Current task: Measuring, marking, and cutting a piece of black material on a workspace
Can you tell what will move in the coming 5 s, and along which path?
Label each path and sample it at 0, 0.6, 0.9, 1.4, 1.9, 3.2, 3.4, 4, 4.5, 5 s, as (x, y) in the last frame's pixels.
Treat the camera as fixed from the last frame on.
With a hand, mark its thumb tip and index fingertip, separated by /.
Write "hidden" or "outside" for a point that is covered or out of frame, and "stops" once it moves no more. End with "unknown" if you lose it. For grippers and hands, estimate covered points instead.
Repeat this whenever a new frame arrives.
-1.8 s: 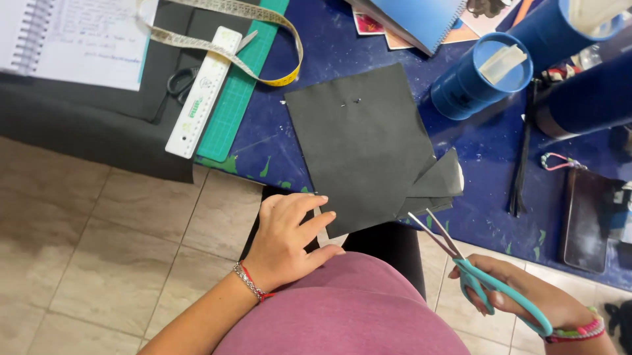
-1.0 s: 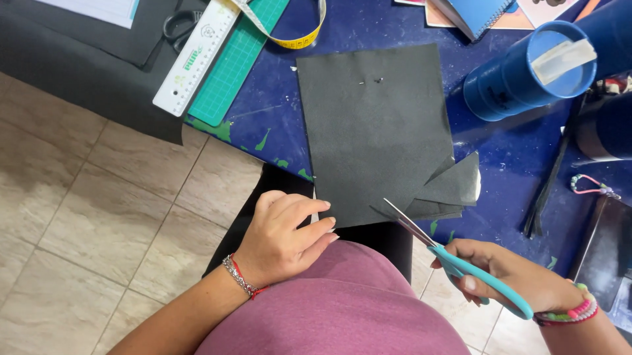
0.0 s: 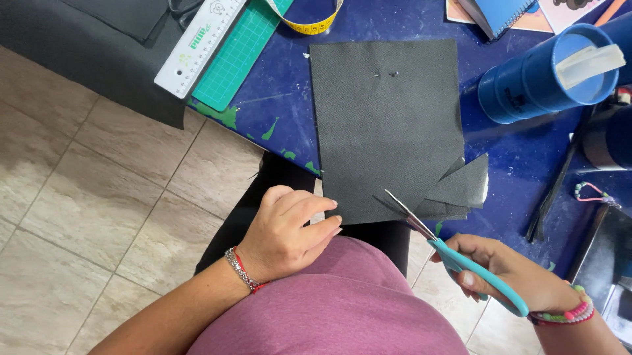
teal-handled scissors: (445, 252) (446, 251) (447, 248) (445, 244) (446, 245) (432, 238) (432, 237) (427, 232) (424, 230) (417, 222)
left hand: (337, 227)/(339, 223) (336, 227)/(338, 224) (336, 224)/(340, 223) (376, 227)/(367, 225) (390, 216)/(377, 231) (386, 224)/(395, 221) (387, 222)/(395, 221) (384, 225)/(394, 221) stops
right hand: (460, 279)/(431, 264) (457, 276)/(434, 263) (456, 275)/(440, 265) (452, 269)/(440, 262) (454, 276)/(445, 265) (442, 263)/(438, 263) (439, 266)/(439, 263) (434, 258)/(433, 252) (430, 259)/(429, 252) (427, 251)/(420, 242)

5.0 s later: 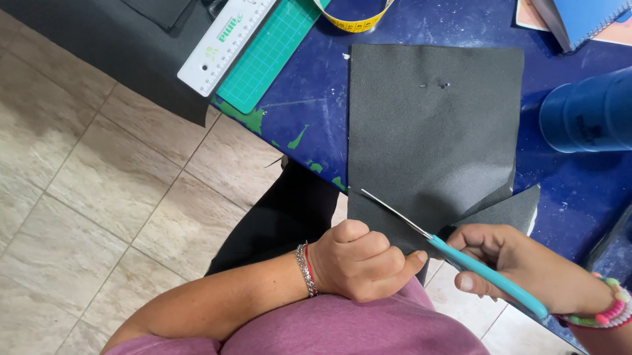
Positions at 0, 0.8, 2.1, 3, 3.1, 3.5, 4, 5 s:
teal-handled scissors: (445, 249) (436, 243) (438, 238) (570, 218) (587, 229) (570, 238) (590, 254) (590, 254)
narrow black fabric triangle: hidden hidden (372, 216) (336, 179) (323, 126) (301, 20) outside outside
black fabric triangle: (512, 211) (512, 211) (512, 211) (512, 211) (512, 211) (512, 211) (492, 219) (587, 191)
left hand: (413, 257)/(421, 257) (411, 261)/(419, 261) (404, 256)/(416, 258) (342, 207)/(327, 197) (332, 148)/(325, 143) (317, 31)/(323, 37) (344, 196)/(357, 183) (347, 219)/(353, 222)
right hand: (454, 284)/(446, 271) (445, 279)/(436, 266) (446, 272)/(444, 263) (537, 257)/(550, 223) (549, 262)/(576, 238) (560, 284)/(586, 260) (520, 242)/(504, 218) (429, 282)/(448, 261)

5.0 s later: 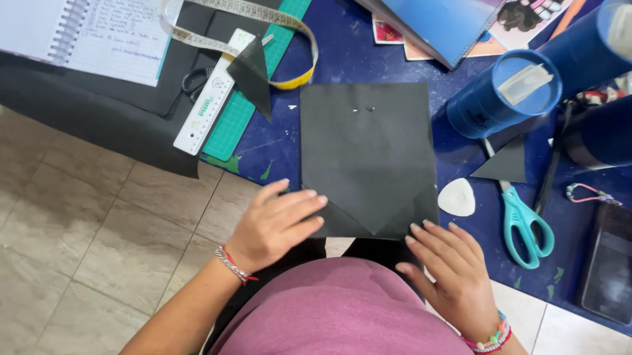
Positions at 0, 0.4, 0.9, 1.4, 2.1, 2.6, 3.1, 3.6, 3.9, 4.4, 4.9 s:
pinned black fabric sheet: (368, 161) (359, 165) (361, 161) (360, 154) (356, 162) (352, 171) (354, 134) (396, 142) (383, 169) (373, 160) (382, 163)
left hand: (313, 221)/(319, 224) (318, 250)/(309, 210) (299, 234)/(298, 203) (292, 179)/(323, 187) (325, 178)/(350, 174) (315, 190)/(334, 178) (309, 174)/(319, 158) (299, 120)/(286, 94) (301, 92)/(296, 83) (297, 111)/(300, 94) (298, 125)/(304, 104)
right hand: (399, 265)/(407, 242) (380, 265)/(394, 229) (360, 255)/(356, 232) (354, 245)/(363, 217) (470, 158)/(396, 169) (378, 104)/(380, 87) (351, 105)/(362, 99) (474, 129)/(524, 60) (460, 170)/(479, 148) (438, 151)/(458, 139) (454, 156)/(477, 146)

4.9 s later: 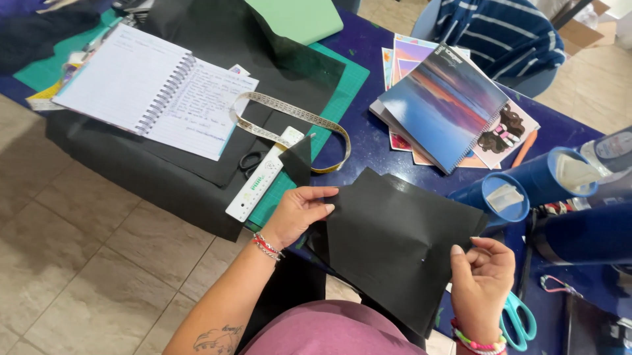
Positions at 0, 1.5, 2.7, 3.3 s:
pinned black fabric sheet: (397, 247) (394, 254) hidden (452, 283)
left hand: (332, 208)/(338, 192) (299, 186)/(329, 190) (384, 279)/(403, 243) (354, 223)/(363, 221)

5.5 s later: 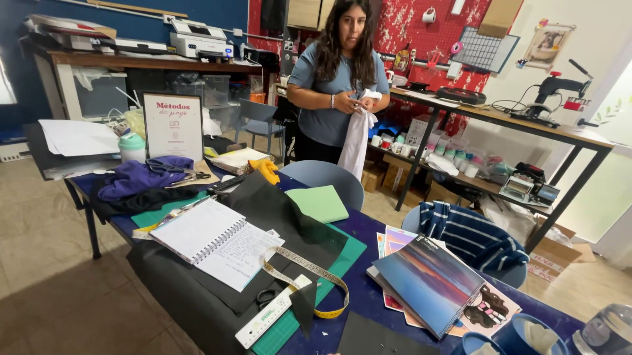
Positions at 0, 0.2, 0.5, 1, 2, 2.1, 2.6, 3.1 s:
left hand: (346, 354)/(351, 340) outside/(349, 354) outside outside outside stops

